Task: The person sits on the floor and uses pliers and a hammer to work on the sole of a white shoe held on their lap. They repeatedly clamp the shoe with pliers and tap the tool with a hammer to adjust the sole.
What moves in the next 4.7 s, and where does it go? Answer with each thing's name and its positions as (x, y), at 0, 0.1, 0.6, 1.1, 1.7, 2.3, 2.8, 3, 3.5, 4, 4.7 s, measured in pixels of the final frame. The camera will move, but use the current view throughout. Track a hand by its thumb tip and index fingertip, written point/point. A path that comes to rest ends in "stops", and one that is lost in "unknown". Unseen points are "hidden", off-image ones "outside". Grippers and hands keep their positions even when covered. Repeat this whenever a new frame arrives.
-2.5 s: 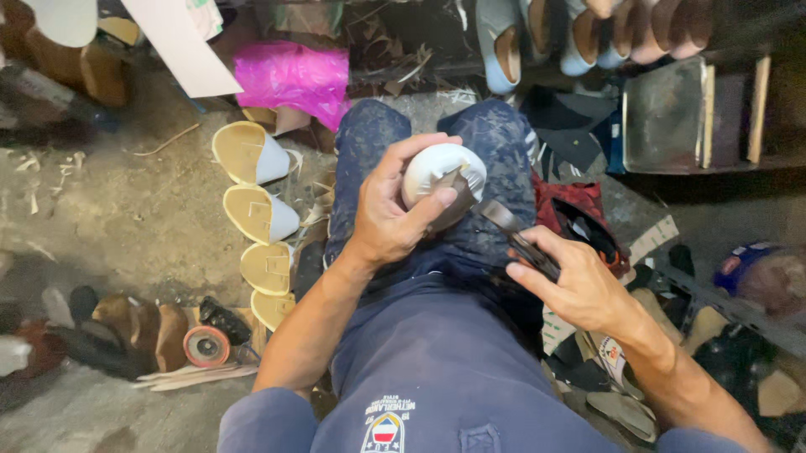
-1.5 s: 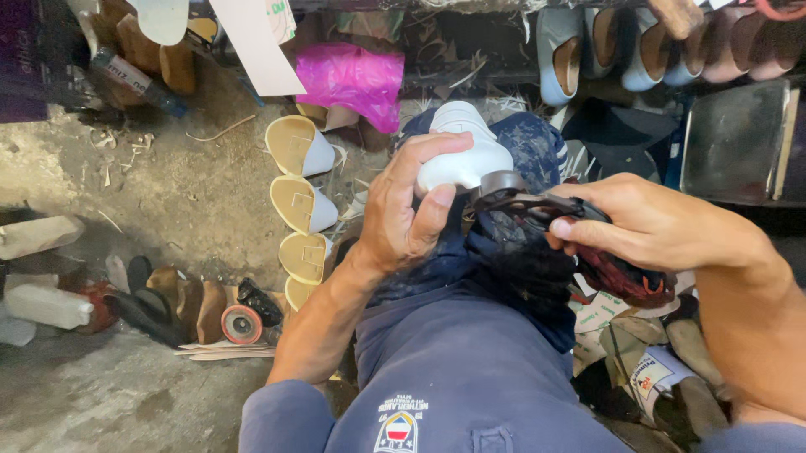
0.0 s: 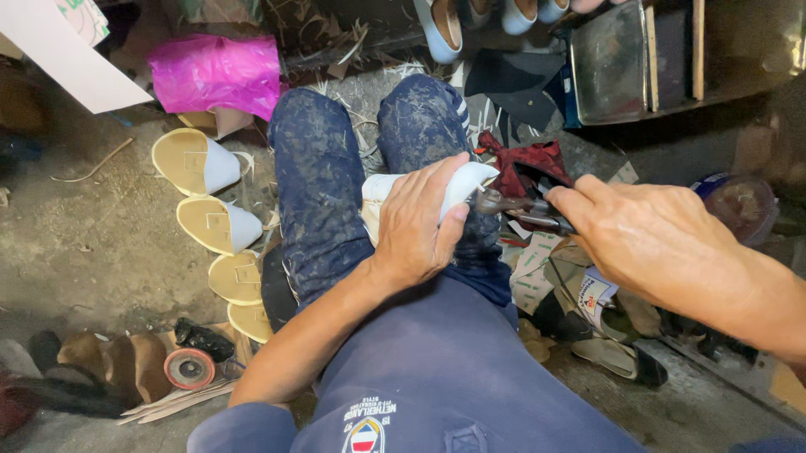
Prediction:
white shoe: (426, 196) (424, 196) (393, 183) (385, 188) (406, 189) (426, 201) (407, 181) (414, 191) (417, 193) (410, 196) (403, 201)
metal pliers with black handles: (524, 206) (518, 213) (484, 217) (469, 232) (476, 222) (511, 224) (474, 226) (484, 221) (487, 229) (485, 233) (500, 240)
left hand: (461, 206)/(463, 160) (459, 200)/(460, 155) (384, 153)/(370, 114) (360, 155)/(339, 145) (404, 192)/(403, 149) (455, 210)/(462, 168) (419, 194)/(424, 153) (421, 222)/(435, 164) (429, 216)/(437, 165) (436, 223)/(441, 166) (434, 212)/(450, 178)
right hand: (576, 229)/(565, 203) (564, 248)/(563, 231) (501, 245)/(503, 237) (485, 256)/(493, 257) (497, 250)/(487, 227) (576, 242)/(570, 229) (492, 251)/(473, 229) (502, 240)/(475, 231) (503, 250)/(504, 265) (496, 250)/(490, 246) (548, 263)/(537, 241)

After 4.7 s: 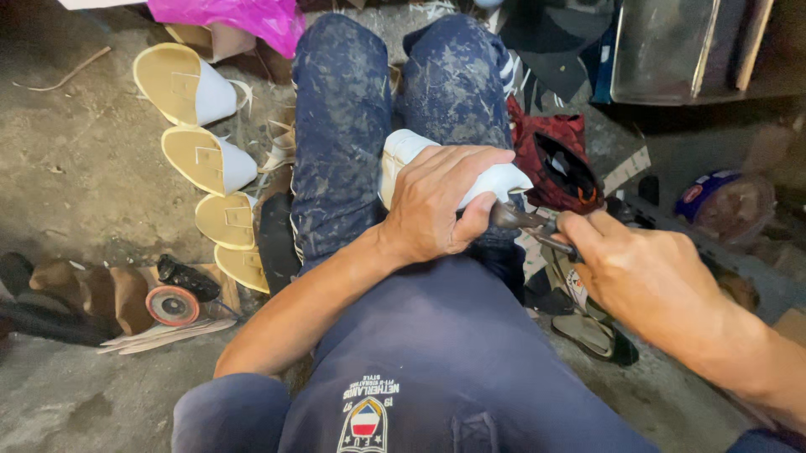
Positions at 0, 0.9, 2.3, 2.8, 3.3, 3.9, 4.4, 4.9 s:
white shoe: (451, 176) (448, 178) (450, 170) (451, 171) (444, 158) (430, 151) stops
metal pliers with black handles: (534, 226) (517, 234) (504, 215) (482, 220) (482, 238) stops
cobbler's hammer with wooden handle: hidden hidden hidden hidden hidden (633, 144) (609, 130) (587, 117)
left hand: (489, 194)/(508, 156) (481, 192)/(501, 159) (475, 185)/(493, 154) (475, 191)/(492, 159) (495, 166)/(487, 101) (493, 158)/(473, 78) (495, 157)/(468, 70) (495, 154)/(463, 65)
right hand: (585, 259)/(578, 234) (536, 256)/(538, 236) (526, 242)/(524, 217) (490, 243)/(498, 248) outside (583, 166)/(581, 129) (565, 152)/(563, 124) (569, 140)/(566, 109)

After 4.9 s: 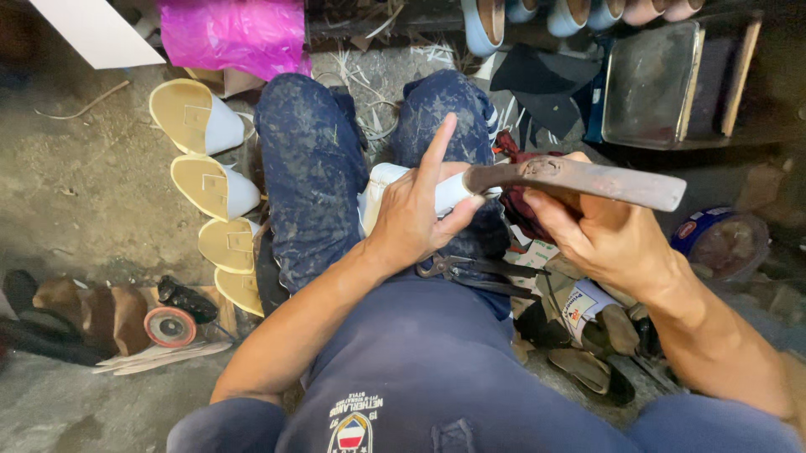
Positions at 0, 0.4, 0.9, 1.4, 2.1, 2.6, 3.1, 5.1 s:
white shoe: (413, 198) (417, 191) (405, 165) (398, 159) (400, 151) (399, 149) (395, 152) (402, 183)
cobbler's hammer with wooden handle: (557, 176) (578, 170) (522, 154) (503, 191) (469, 173) (439, 176) (447, 173) (528, 187)
left hand: (476, 200)/(445, 122) (474, 200)/(442, 121) (415, 140)/(368, 78) (408, 147)/(361, 80) (407, 146)/(356, 73) (411, 140)/(357, 72) (407, 141)/(353, 73) (474, 190)/(453, 126)
right hand: (540, 196)/(538, 167) (553, 189)/(552, 189) (490, 177)/(485, 164) (454, 199)/(466, 173) (432, 183)/(440, 169) (417, 184)/(434, 170) (428, 183)/(435, 177) (507, 199)/(524, 185)

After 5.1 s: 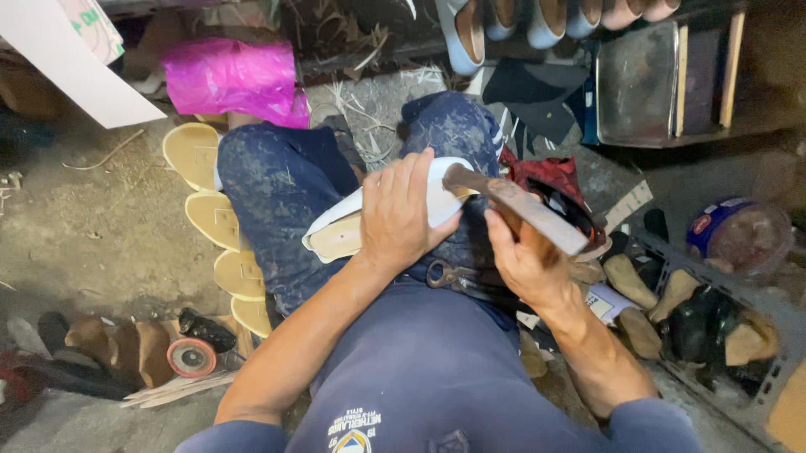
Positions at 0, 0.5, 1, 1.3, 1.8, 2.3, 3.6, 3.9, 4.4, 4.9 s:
white shoe: (388, 208) (392, 202) (393, 207) (394, 210) (388, 197) (387, 223) (404, 206) stops
cobbler's hammer with wooden handle: (509, 201) (536, 201) (559, 211) (519, 203) (596, 183) (575, 205) (598, 184) (563, 166) (544, 146) (509, 170)
left hand: (459, 208)/(430, 151) (461, 205)/(429, 151) (463, 208)/(433, 154) (463, 206)/(432, 154) (451, 200)/(400, 150) (474, 212)/(443, 182) (476, 202)/(459, 184) (477, 200)/(457, 182) (473, 200)/(457, 181) (464, 203)/(455, 180)
right hand: (490, 215)/(505, 200) (518, 225)/(516, 230) (509, 204)/(518, 203) (503, 204)/(515, 203) (556, 190)/(556, 181) (550, 223)/(540, 207) (571, 208)/(566, 181) (534, 198)/(543, 162) (530, 175)/(517, 153) (509, 197)/(497, 165)

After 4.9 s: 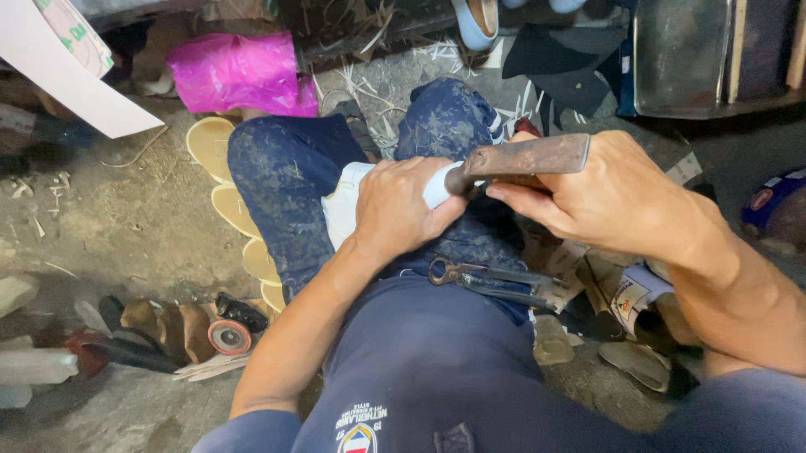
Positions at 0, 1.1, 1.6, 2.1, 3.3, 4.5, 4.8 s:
white shoe: (395, 198) (395, 189) (405, 187) (410, 192) (415, 207) (411, 200) (412, 200)
cobbler's hammer with wooden handle: (504, 162) (553, 137) (561, 137) (604, 165) (521, 233) (506, 163) (468, 176)
left hand: (463, 196)/(455, 170) (462, 188)/(452, 166) (463, 187)/(450, 171) (469, 194)/(456, 171) (477, 215)/(462, 182) (433, 166)/(416, 156) (431, 165)/(417, 156)
right hand: (505, 193)/(492, 158) (531, 166)/(549, 213) (538, 176)/(529, 146) (568, 181)/(573, 147) (541, 225)/(483, 208) (490, 172)/(485, 172) (463, 182)/(476, 171)

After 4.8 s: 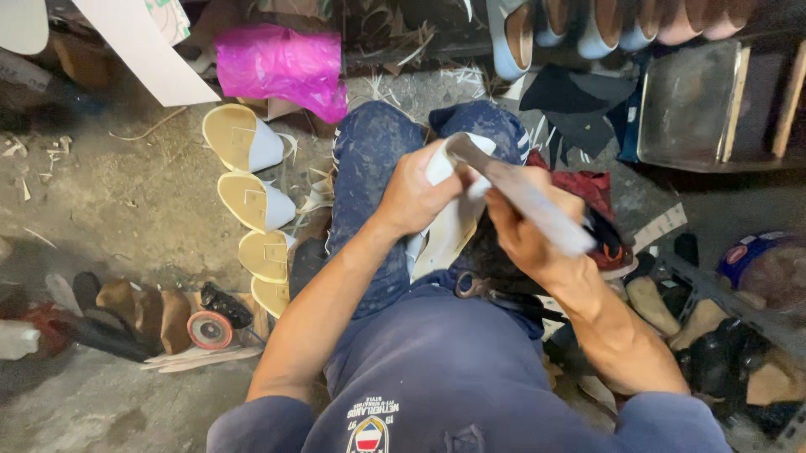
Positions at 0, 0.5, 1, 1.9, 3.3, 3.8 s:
white shoe: (451, 206) (446, 212) (428, 213) (424, 217) (413, 193) (412, 191)
cobbler's hammer with wooden handle: (514, 189) (597, 194) (628, 249) (625, 226) (528, 191) (515, 176)
left hand: (476, 175)/(461, 165) (476, 196)/(468, 159) (513, 221)/(479, 189) (509, 239)/(481, 196) (435, 224)/(410, 193) (437, 223)/(409, 189)
right hand: (508, 194)/(521, 186) (558, 193)/(551, 193) (594, 251)/(579, 244) (600, 231)/(599, 221) (510, 192)/(518, 185) (488, 190)/(515, 182)

